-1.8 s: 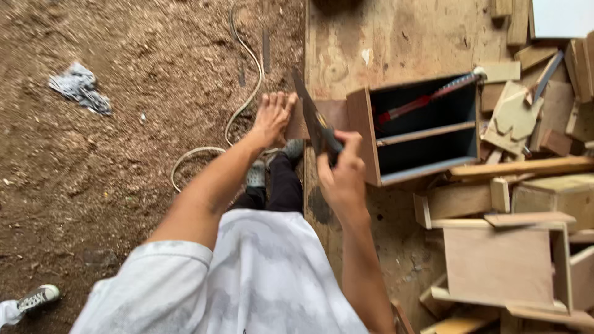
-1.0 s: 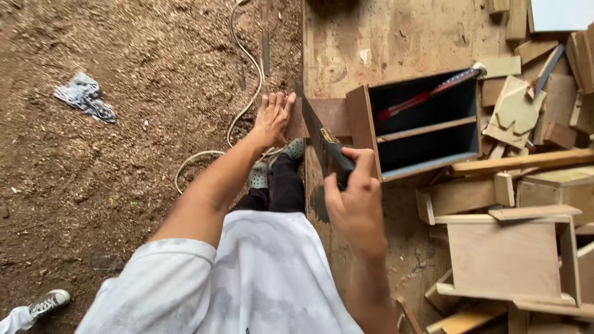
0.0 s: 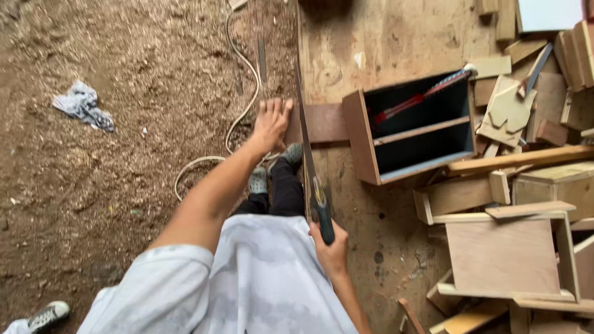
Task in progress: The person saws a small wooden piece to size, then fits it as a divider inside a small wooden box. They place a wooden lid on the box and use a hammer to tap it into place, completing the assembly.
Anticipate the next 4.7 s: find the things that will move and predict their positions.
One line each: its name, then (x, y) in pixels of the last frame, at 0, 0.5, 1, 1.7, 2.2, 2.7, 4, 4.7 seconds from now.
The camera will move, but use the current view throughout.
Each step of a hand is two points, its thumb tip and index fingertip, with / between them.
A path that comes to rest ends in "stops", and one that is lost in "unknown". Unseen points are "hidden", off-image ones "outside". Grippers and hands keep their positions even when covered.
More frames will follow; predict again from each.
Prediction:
hand saw with dark handle: (309, 160) (308, 134) (310, 139) (311, 172) (308, 149) (309, 134) (310, 158) (312, 164)
right hand: (313, 222)/(314, 227) (306, 196)/(313, 209) (309, 195)/(312, 205) (312, 238)/(315, 247) (306, 212)/(309, 223) (306, 194)/(310, 203) (310, 224)/(313, 233) (313, 234)/(316, 244)

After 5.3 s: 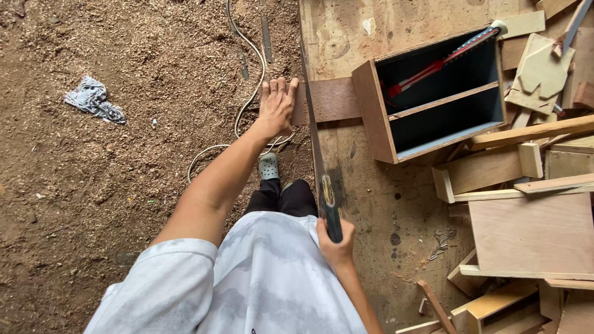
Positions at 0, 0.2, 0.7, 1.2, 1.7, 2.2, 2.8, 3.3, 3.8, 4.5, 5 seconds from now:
hand saw with dark handle: (316, 148) (312, 110) (314, 126) (316, 139) (316, 151) (314, 150) (314, 149) (312, 141) (313, 135) (314, 155) (315, 155)
right hand: (318, 219)/(321, 229) (312, 180)/(316, 192) (317, 188)/(322, 199) (319, 208)/(323, 217) (316, 218)/(321, 229) (316, 222)/(320, 231) (317, 220)/(321, 229) (316, 208)/(319, 217) (316, 200)/(319, 211) (315, 225)/(320, 238) (317, 228)/(321, 238)

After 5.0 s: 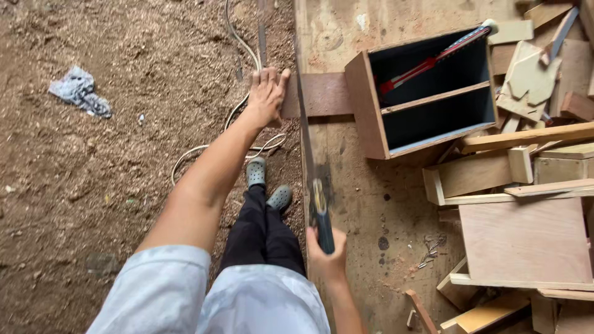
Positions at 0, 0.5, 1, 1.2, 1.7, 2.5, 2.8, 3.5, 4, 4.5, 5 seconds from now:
hand saw with dark handle: (308, 153) (307, 163) (304, 125) (306, 165) (307, 162) (304, 120) (306, 160) (305, 142) (306, 152) stops
left hand: (273, 126)/(286, 74) (283, 72)/(278, 88) (281, 74)/(278, 92) (282, 73)/(278, 92) (283, 73)/(278, 91) (283, 72)/(278, 90) (283, 71)/(278, 91) (282, 72)/(278, 92) stops
right hand: (308, 227)/(312, 237) (307, 239)/(310, 251) (301, 193)/(304, 206) (304, 241)/(310, 255) (306, 238)/(310, 251) (301, 185)/(306, 199) (305, 235)/(309, 248) (305, 214)/(308, 224) (305, 223)/(307, 235) (304, 230)/(306, 243) (304, 228)/(306, 241)

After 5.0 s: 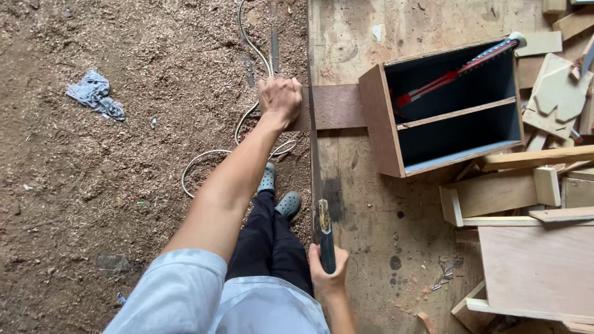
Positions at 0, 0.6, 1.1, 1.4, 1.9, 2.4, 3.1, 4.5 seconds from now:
hand saw with dark handle: (316, 169) (320, 168) (318, 175) (317, 130) (316, 123) (313, 124) (313, 136) (316, 160)
right hand: (313, 245)/(315, 258) (316, 240)/(320, 254) (314, 251)/(317, 263) (314, 199)/(315, 211) (312, 193)/(314, 204) (311, 194)/(314, 207) (309, 204)/(312, 218) (311, 232)/(313, 247)

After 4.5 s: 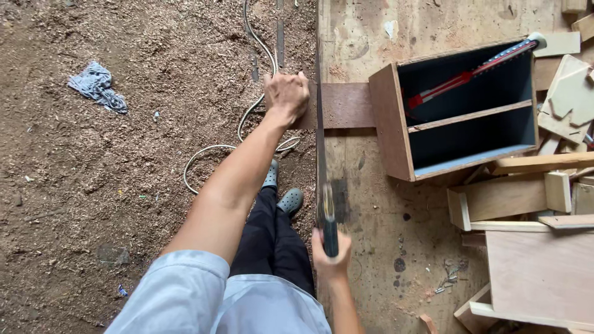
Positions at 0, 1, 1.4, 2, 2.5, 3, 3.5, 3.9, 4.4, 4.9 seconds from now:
hand saw with dark handle: (322, 156) (319, 164) (320, 128) (319, 136) (316, 106) (316, 104) (316, 137) (317, 130) (316, 95) (318, 122)
right hand: (315, 229)/(317, 245) (312, 240)/(316, 254) (313, 201)/(315, 214) (313, 207)/(317, 220) (313, 169)/(314, 181) (317, 162)/(315, 176) (314, 206)/(317, 223) (312, 195)/(315, 207) (320, 156)/(322, 168) (314, 187)/(318, 194)

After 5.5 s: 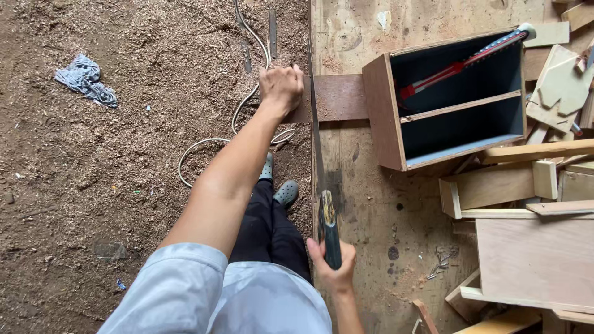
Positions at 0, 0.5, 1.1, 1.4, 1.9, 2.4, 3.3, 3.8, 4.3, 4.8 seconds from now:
hand saw with dark handle: (319, 162) (315, 125) (317, 128) (317, 144) (321, 165) (317, 172) (318, 112) (318, 125) (315, 148) (315, 169)
right hand: (311, 243)/(322, 262) (308, 194)/(312, 210) (310, 201)/(313, 217) (312, 214)/(316, 230) (314, 242)/(318, 258) (307, 251)/(315, 269) (312, 177)/(316, 193) (312, 195)/(316, 210) (306, 224)/(310, 236) (304, 255)/(310, 270)

